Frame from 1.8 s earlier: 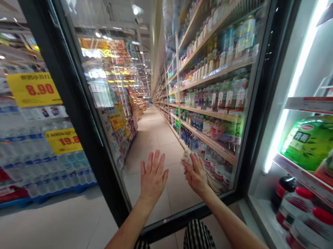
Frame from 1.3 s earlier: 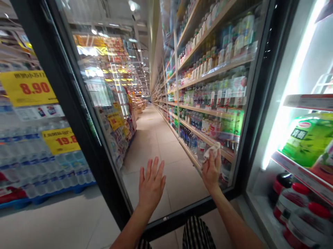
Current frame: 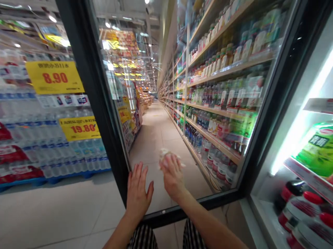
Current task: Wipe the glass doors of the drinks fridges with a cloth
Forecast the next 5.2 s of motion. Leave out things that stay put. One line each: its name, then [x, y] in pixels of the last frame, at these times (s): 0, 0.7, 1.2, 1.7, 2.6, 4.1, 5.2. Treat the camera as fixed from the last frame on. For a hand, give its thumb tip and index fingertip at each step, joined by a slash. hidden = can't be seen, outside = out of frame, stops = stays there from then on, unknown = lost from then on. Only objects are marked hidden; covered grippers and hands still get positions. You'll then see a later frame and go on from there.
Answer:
small white cloth: [168, 156] [165, 161] [183, 150] [202, 138] [218, 131] [223, 119] [218, 118]
left hand: [150, 180]/[147, 167] [146, 187]/[143, 173] [153, 183]/[152, 168] [162, 175]/[163, 160] [172, 160]/[173, 146] [169, 157]/[169, 142] [160, 156]/[156, 139]
right hand: [172, 166]/[166, 156] [170, 170]/[162, 162] [182, 162]/[175, 153] [198, 153]/[197, 141] [206, 149]/[208, 136] [213, 136]/[215, 123] [206, 138]/[209, 125]

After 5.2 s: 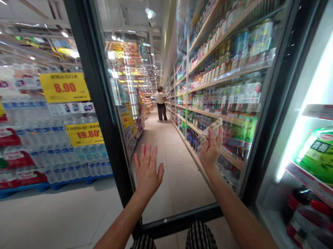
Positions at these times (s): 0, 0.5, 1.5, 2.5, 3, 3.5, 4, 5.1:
small white cloth: [214, 127] [175, 141] [221, 120] [224, 135] [214, 154] [210, 162] [220, 148] [203, 119]
left hand: [159, 163]/[156, 147] [159, 164]/[155, 148] [158, 151]/[153, 134] [167, 161]/[166, 146] [180, 168]/[182, 155] [180, 178]/[184, 164] [183, 179]/[186, 167] [158, 157]/[157, 140]
right hand: [204, 145]/[206, 133] [183, 151]/[174, 144] [214, 136]/[214, 124] [213, 151]/[214, 139] [213, 164]/[213, 154] [208, 175]/[205, 165] [212, 164]/[215, 152] [196, 139]/[195, 125]

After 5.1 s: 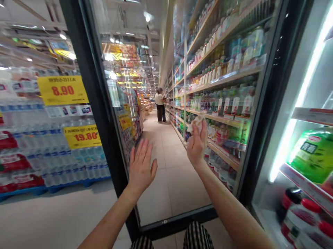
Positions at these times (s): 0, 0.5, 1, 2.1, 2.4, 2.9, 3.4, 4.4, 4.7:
small white cloth: [197, 122] [137, 146] [159, 114] [183, 100] [207, 80] [218, 79] [160, 88] [157, 53] [193, 53]
left hand: [154, 160]/[153, 143] [138, 158]/[126, 141] [136, 142]/[124, 122] [146, 123]/[139, 102] [144, 118]/[134, 96] [151, 110]/[148, 87] [145, 107]/[140, 84] [119, 99]/[103, 69] [141, 97]/[133, 71]
right hand: [191, 141]/[190, 128] [150, 155]/[139, 148] [164, 128]/[155, 118] [190, 118]/[180, 108] [200, 99]/[199, 83] [217, 96]/[215, 82] [175, 100]/[163, 92] [161, 84]/[151, 70] [185, 83]/[181, 67]

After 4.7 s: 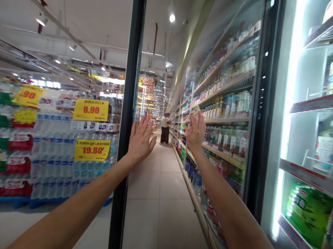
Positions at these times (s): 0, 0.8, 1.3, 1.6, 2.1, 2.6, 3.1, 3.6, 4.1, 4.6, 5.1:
small white cloth: [195, 113] [232, 121] [219, 142] [227, 157] [207, 169] [224, 170] [222, 186] [201, 197] [213, 192] [203, 180] [181, 177]
left hand: [155, 137]/[154, 122] [169, 139]/[169, 124] [185, 154]/[188, 142] [190, 171]/[195, 160] [190, 177]/[194, 164] [189, 178]/[194, 166] [185, 200]/[193, 189] [184, 209]/[191, 197] [174, 209]/[180, 196] [168, 196]/[171, 182] [157, 194]/[161, 178]
right hand: [188, 129]/[186, 119] [225, 133]/[225, 122] [218, 157]/[213, 148] [221, 169]/[222, 158] [212, 180]/[208, 170] [218, 184]/[218, 173] [213, 199]/[219, 187] [201, 210]/[200, 198] [203, 207]/[207, 195] [197, 191]/[202, 180] [183, 190]/[181, 178]

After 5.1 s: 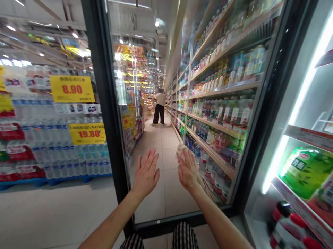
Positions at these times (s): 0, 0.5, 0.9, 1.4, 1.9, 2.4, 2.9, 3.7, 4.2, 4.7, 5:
small white cloth: [181, 150] [186, 138] [168, 122] [130, 121] [117, 78] [146, 35] [189, 32] [237, 65] [220, 90] [248, 103] [232, 112]
left hand: [156, 167]/[159, 152] [146, 170]/[147, 155] [139, 163]/[140, 147] [120, 145]/[114, 126] [109, 118]/[101, 94] [108, 100]/[100, 74] [142, 88]/[140, 66] [178, 99]/[179, 82] [186, 112]/[188, 97] [187, 122]/[189, 107] [184, 131]/[187, 117]
right hand: [183, 161]/[180, 150] [177, 155]/[177, 143] [166, 144]/[160, 132] [139, 129]/[126, 124] [129, 92]/[117, 86] [153, 55]/[144, 45] [183, 57]/[177, 44] [225, 84]/[226, 67] [225, 103]/[221, 92] [234, 113]/[239, 100] [222, 125]/[222, 113]

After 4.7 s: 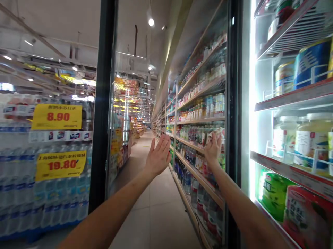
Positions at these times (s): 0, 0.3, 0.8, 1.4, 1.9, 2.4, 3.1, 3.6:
small white cloth: [215, 136] [206, 143] [205, 146] [192, 152] [167, 163] [141, 183] [132, 206] [137, 192]
left hand: [170, 154]/[171, 140] [168, 162]/[170, 149] [166, 174]/[169, 161] [156, 184]/[160, 171] [142, 190]/[146, 175] [126, 200]/[130, 182] [122, 219]/[127, 199] [121, 231]/[126, 210]
right hand: [208, 144]/[209, 133] [200, 154]/[199, 143] [199, 159]/[199, 148] [186, 166]/[184, 155] [167, 176]/[162, 166] [150, 188]/[140, 186] [143, 213]/[134, 210] [144, 207]/[136, 201]

